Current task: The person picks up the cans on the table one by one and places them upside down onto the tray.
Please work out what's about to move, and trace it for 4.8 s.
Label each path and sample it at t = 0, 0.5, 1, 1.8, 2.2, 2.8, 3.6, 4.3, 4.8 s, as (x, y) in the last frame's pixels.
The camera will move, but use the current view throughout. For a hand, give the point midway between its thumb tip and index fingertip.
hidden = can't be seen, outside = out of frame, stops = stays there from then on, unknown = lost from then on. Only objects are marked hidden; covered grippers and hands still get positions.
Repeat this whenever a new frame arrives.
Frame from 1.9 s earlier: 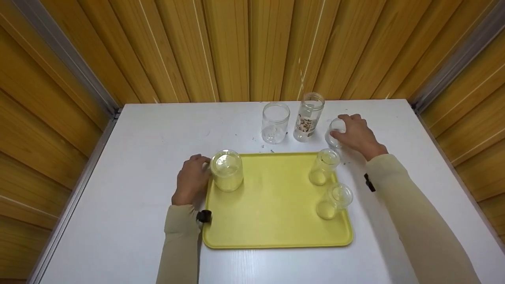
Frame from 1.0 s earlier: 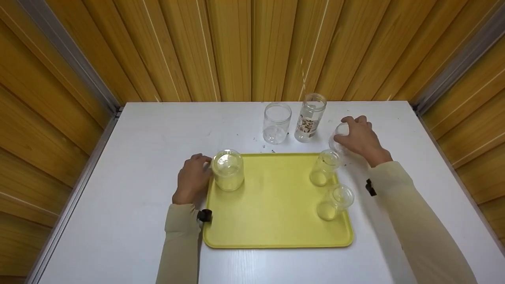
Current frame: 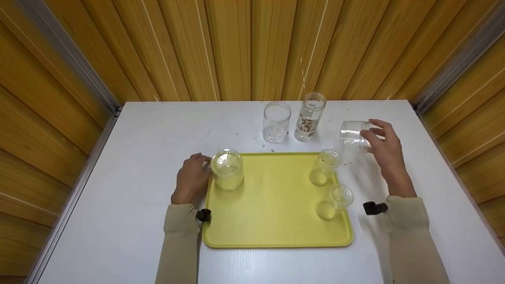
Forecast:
short clear plastic jar: (356, 135) (359, 137) (359, 139) (343, 144) (325, 150) (305, 157) (289, 163) stops
left hand: (216, 165) (217, 165) (217, 165) (209, 150) (213, 137) (248, 140) (282, 159) stops
right hand: (372, 126) (378, 129) (380, 132) (363, 135) (344, 140) (324, 147) (306, 153) (302, 154) (302, 155)

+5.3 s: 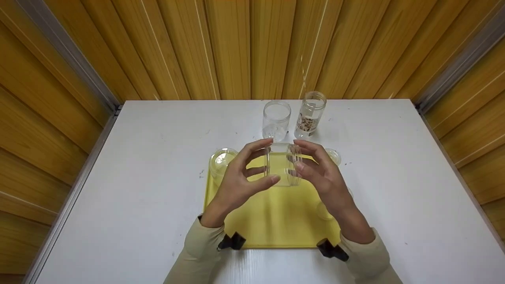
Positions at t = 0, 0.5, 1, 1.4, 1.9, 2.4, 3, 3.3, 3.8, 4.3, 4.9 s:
short clear plastic jar: (283, 164) (278, 162) (267, 159) (258, 162) (249, 172) (241, 181) (236, 191) (234, 194) (227, 196) (226, 205) (224, 207)
left hand: (279, 160) (275, 158) (265, 157) (258, 160) (254, 170) (250, 179) (247, 191) (247, 194) (243, 199) (241, 206) (238, 207)
right hand: (300, 155) (308, 153) (325, 150) (343, 145) (349, 145) (355, 145) (353, 148) (351, 150) (348, 156) (344, 163) (341, 169)

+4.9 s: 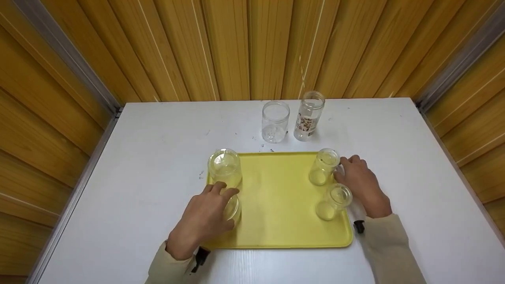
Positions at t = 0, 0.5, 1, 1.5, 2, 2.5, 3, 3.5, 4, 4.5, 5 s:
left hand: (237, 208) (237, 207) (236, 208) (234, 209) (234, 209) (233, 209) (243, 205) (269, 177) (281, 148) (288, 132) (290, 116)

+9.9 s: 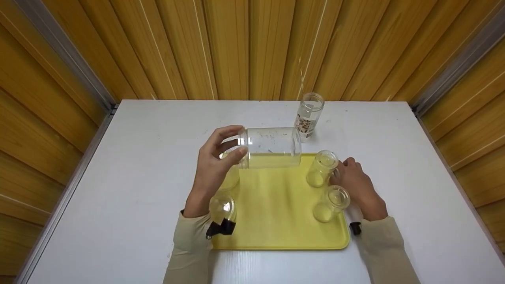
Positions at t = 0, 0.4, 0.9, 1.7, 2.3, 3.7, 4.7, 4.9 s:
tall wide clear plastic jar: (270, 148) (268, 148) (265, 149) (267, 149) (272, 152) (283, 160) (292, 175) (291, 180)
left hand: (247, 140) (246, 141) (243, 141) (243, 142) (249, 144) (250, 145) (203, 151) (201, 153)
right hand: (335, 170) (335, 169) (339, 171) (354, 144) (327, 145) (309, 159) (299, 176) (297, 180)

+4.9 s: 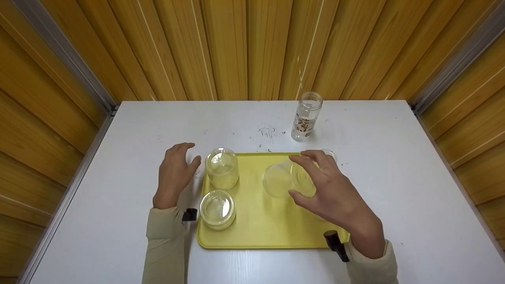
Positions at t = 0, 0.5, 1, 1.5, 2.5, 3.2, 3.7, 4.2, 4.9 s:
tall wide clear plastic jar: (290, 178) (290, 190) (289, 195) (286, 198) (286, 202) stops
left hand: (200, 153) (205, 162) (209, 166) (209, 169) stops
right hand: (295, 178) (290, 189) (283, 196) (278, 200) (274, 199) (269, 191) (265, 183) (276, 164) (291, 130)

